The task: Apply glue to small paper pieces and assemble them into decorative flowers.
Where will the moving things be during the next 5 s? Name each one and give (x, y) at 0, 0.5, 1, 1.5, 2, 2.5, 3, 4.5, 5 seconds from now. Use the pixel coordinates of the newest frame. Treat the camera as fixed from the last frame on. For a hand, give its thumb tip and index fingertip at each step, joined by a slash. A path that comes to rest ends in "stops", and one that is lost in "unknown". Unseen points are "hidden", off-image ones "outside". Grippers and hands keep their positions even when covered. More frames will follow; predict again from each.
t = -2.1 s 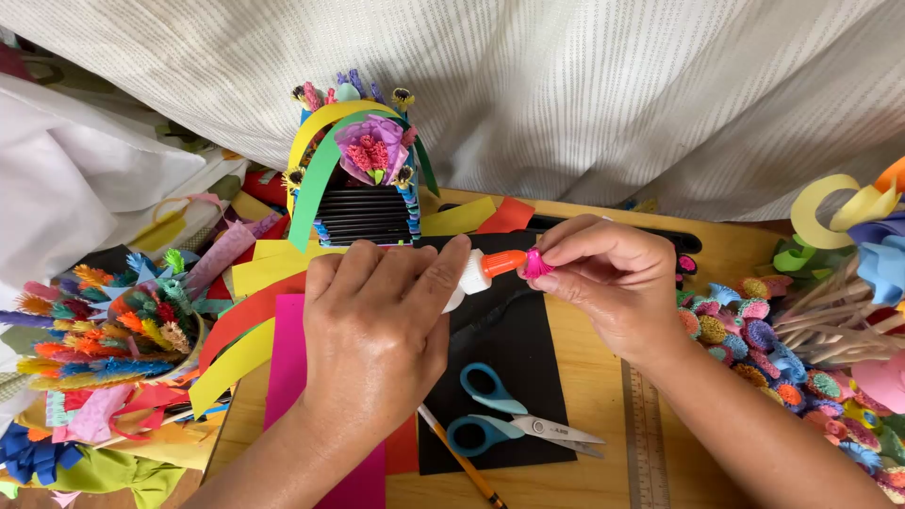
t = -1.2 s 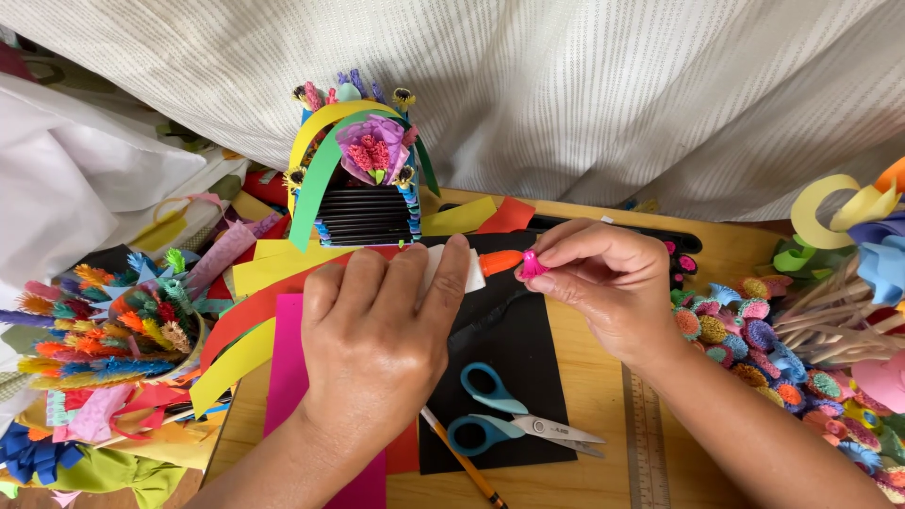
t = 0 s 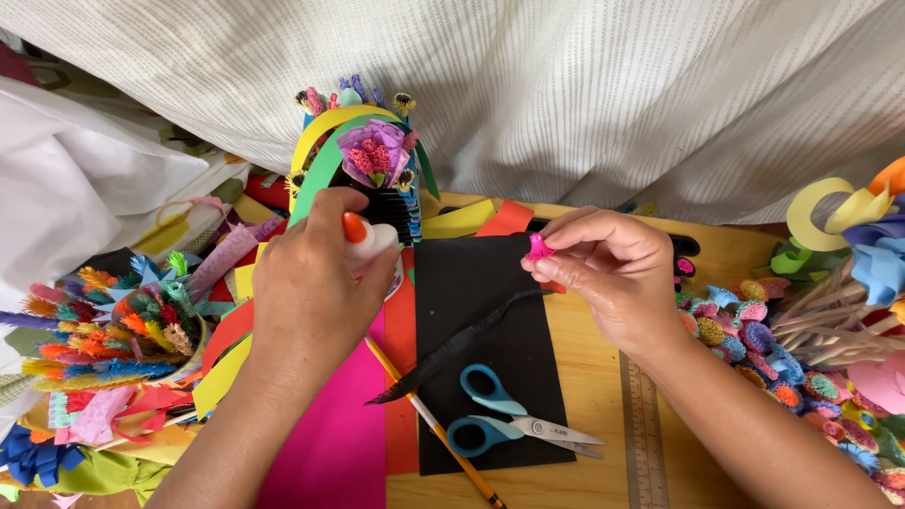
small rolled pink paper flower: (539, 249) (549, 229) (554, 223) (559, 223) (548, 230) (527, 260) (510, 286) (506, 293) (508, 295)
black fringed paper strip: (457, 342) (457, 342) (493, 310) (458, 344) (409, 389) (412, 392) (448, 314) (445, 325) (447, 329)
left hand: (387, 251)/(358, 210) (484, 302)/(468, 267) (491, 330)/(477, 304) (522, 299)/(519, 288) (493, 287)/(486, 278) (498, 309)/(497, 286) (501, 310)/(495, 299) (501, 299)/(481, 312) (501, 302)/(483, 316)
right hand: (541, 269)/(551, 250) (550, 248)/(562, 234) (552, 237)/(566, 221) (556, 238)/(570, 220) (547, 246)/(561, 228) (528, 277)/(540, 253) (516, 304)/(524, 280) (508, 308)/(522, 297) (517, 309)/(523, 289)

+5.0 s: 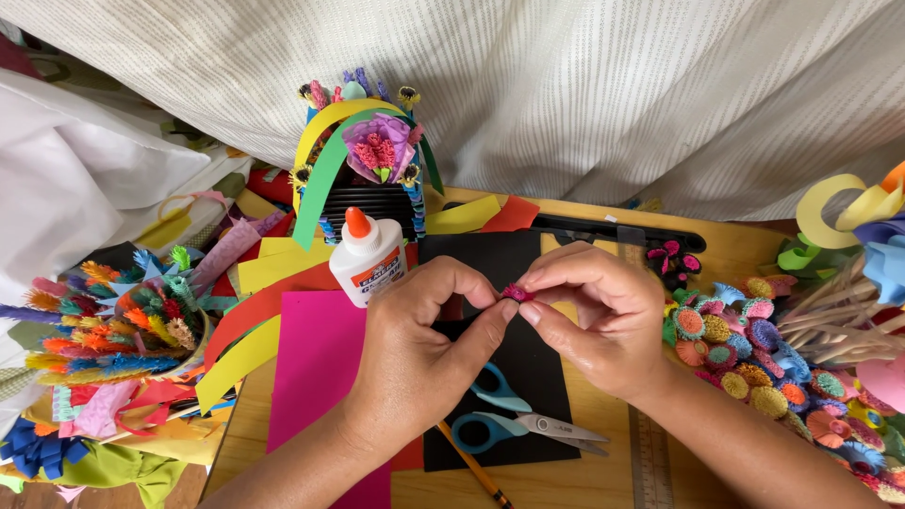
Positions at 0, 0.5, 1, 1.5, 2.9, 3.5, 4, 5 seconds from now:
small rolled pink paper flower: (515, 293) (521, 296) (520, 298) (527, 298) (533, 312) (536, 320) (550, 349) (537, 332)
black fringed paper strip: (452, 327) (464, 325) (464, 325) (472, 319) (479, 322) (482, 323) (548, 360) (537, 340)
left hand: (508, 300)/(490, 314) (511, 305)/(510, 301) (508, 306)/(506, 303) (511, 309)/(511, 301) (514, 309)/(511, 315) (522, 316)/(517, 310) (542, 341)/(567, 329) (534, 322)/(532, 317)
right hand: (524, 307)/(530, 286) (525, 308)/(533, 280) (524, 313)/(534, 269) (534, 309)/(547, 253) (536, 318)/(549, 250) (543, 324)/(541, 238) (559, 346)/(525, 261) (544, 330)/(557, 302)

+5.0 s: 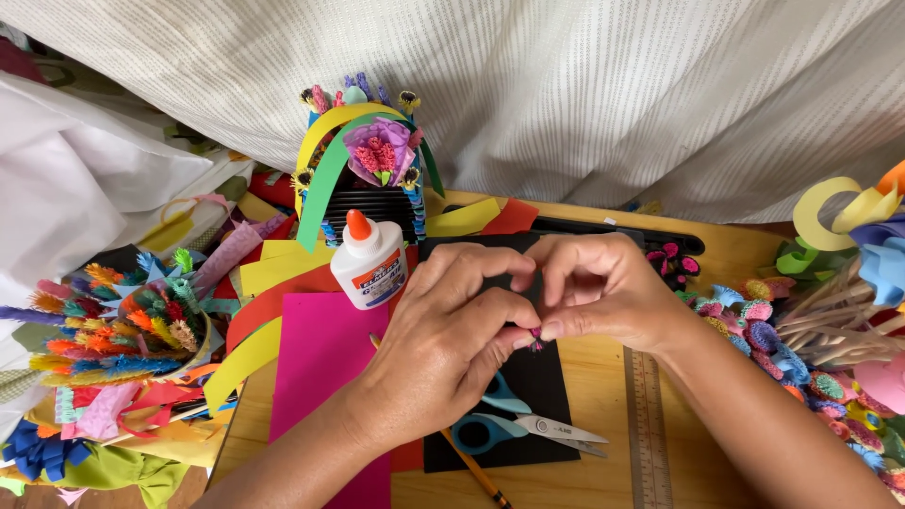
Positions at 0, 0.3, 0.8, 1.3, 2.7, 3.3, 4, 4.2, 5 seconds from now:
small rolled pink paper flower: (536, 336) (528, 318) (501, 284) (505, 289) (513, 298) (519, 313) (523, 308) stops
black fringed paper strip: (536, 345) (528, 325) hidden hidden (516, 309) (521, 325) (516, 316) (516, 312) (521, 319)
left hand: (532, 327)/(531, 321) (522, 316)/(521, 304) (492, 282)/(491, 276) (502, 288)/(492, 283) (502, 299)/(499, 309) (513, 307)/(504, 313) stops
right hand: (543, 334)/(556, 307) (534, 318)/(539, 309) (526, 309)/(505, 275) (515, 297)/(507, 283) (522, 296)/(520, 290) (527, 309)/(521, 302) (526, 325)/(523, 302) (524, 326)/(519, 301) (528, 327)/(526, 311)

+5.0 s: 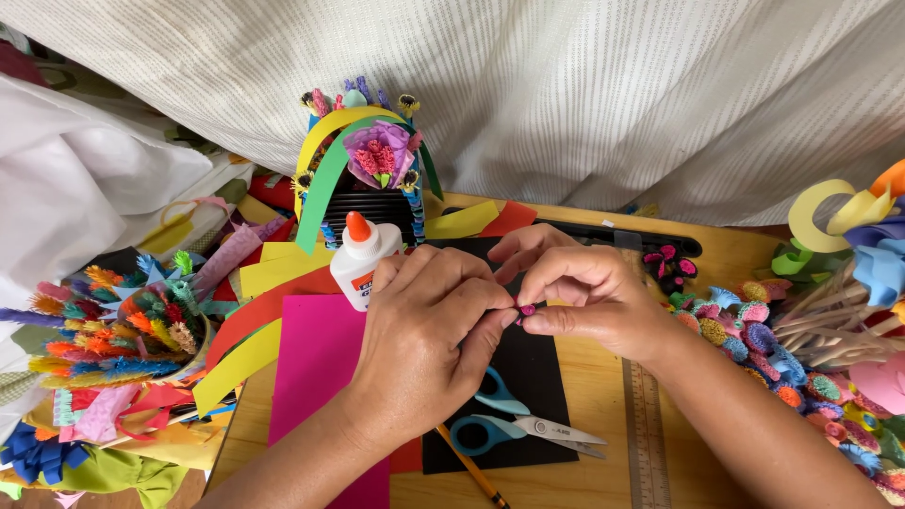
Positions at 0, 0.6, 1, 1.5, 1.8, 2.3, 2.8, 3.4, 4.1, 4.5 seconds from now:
small rolled pink paper flower: (526, 311) (525, 312) (527, 317) (525, 315) (525, 315) (520, 312) (516, 308) (501, 293) (505, 296) (509, 299)
black fringed paper strip: (520, 318) (520, 319) (520, 323) (519, 322) (519, 322) (516, 317) (513, 313) (502, 299) stops
left hand: (510, 303)/(506, 308) (511, 303)/(504, 305) (516, 307)/(502, 308) (514, 306)/(500, 305) (515, 308)/(496, 304) (520, 311)/(559, 314) (514, 287)/(503, 292) (503, 276)/(479, 289) (512, 299)/(491, 293) (500, 304)/(489, 300)
right hand: (528, 326)/(525, 310) (526, 329)/(522, 306) (526, 332)/(522, 311) (527, 327)/(518, 309) (528, 327)/(517, 311) (536, 336)/(520, 325) (526, 317)/(502, 277) (512, 292)/(507, 284) (513, 298)/(516, 286) (519, 291)/(511, 280)

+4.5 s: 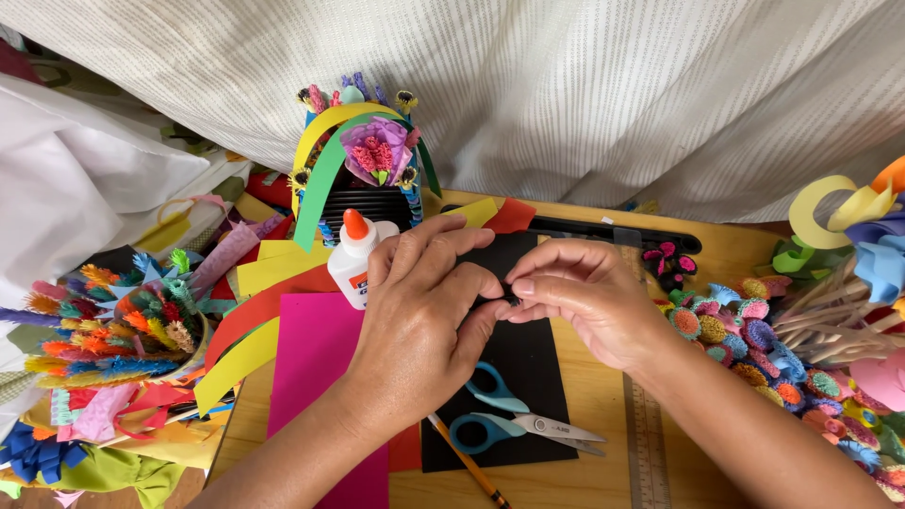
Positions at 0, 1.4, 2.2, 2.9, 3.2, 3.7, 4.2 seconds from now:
small rolled pink paper flower: (511, 296) (527, 329) (508, 284) (573, 248) (574, 245) (572, 261) (580, 284)
black fringed paper strip: (508, 297) hidden (514, 284) (542, 259) (547, 256) (571, 264) (580, 289)
left hand: (502, 300)/(491, 296) (516, 315)/(543, 302) (503, 283)/(502, 279) (587, 251)/(570, 246) (583, 258)/(580, 243) (572, 266)/(565, 273) (577, 273)/(571, 279)
right hand: (520, 287)/(512, 276) (534, 327)/(516, 259) (531, 271)/(504, 264) (578, 256)/(567, 237) (580, 247)/(573, 232) (578, 258)/(568, 246) (584, 279)/(571, 270)

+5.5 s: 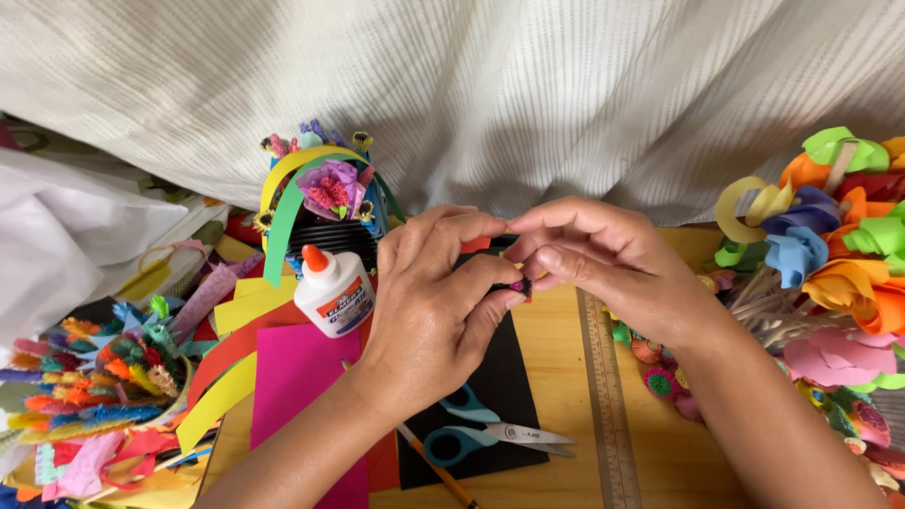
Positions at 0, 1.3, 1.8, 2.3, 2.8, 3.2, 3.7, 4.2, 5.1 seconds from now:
small rolled pink paper flower: (519, 286) (566, 336) (562, 340) (567, 349) (576, 351) (574, 350) (574, 363) (588, 377) (560, 335)
black fringed paper strip: (525, 288) (563, 337) (560, 339) (565, 353) (558, 348) (574, 352) (574, 363) (568, 354) (556, 338)
left hand: (519, 285)/(515, 276) (562, 337)/(552, 333) (548, 339)/(543, 344) (549, 342)/(544, 345) (566, 347)/(553, 344) (571, 352)/(558, 355) (565, 353)/(556, 355) (556, 359)/(609, 354) (560, 333)/(548, 329)
right hand: (545, 256)/(514, 233) (578, 337)/(569, 319) (573, 342)/(564, 327) (574, 348)/(562, 333) (572, 365)/(568, 346) (581, 348)/(574, 336) (578, 359)/(570, 354) (595, 367)/(592, 344) (579, 353)/(559, 323)

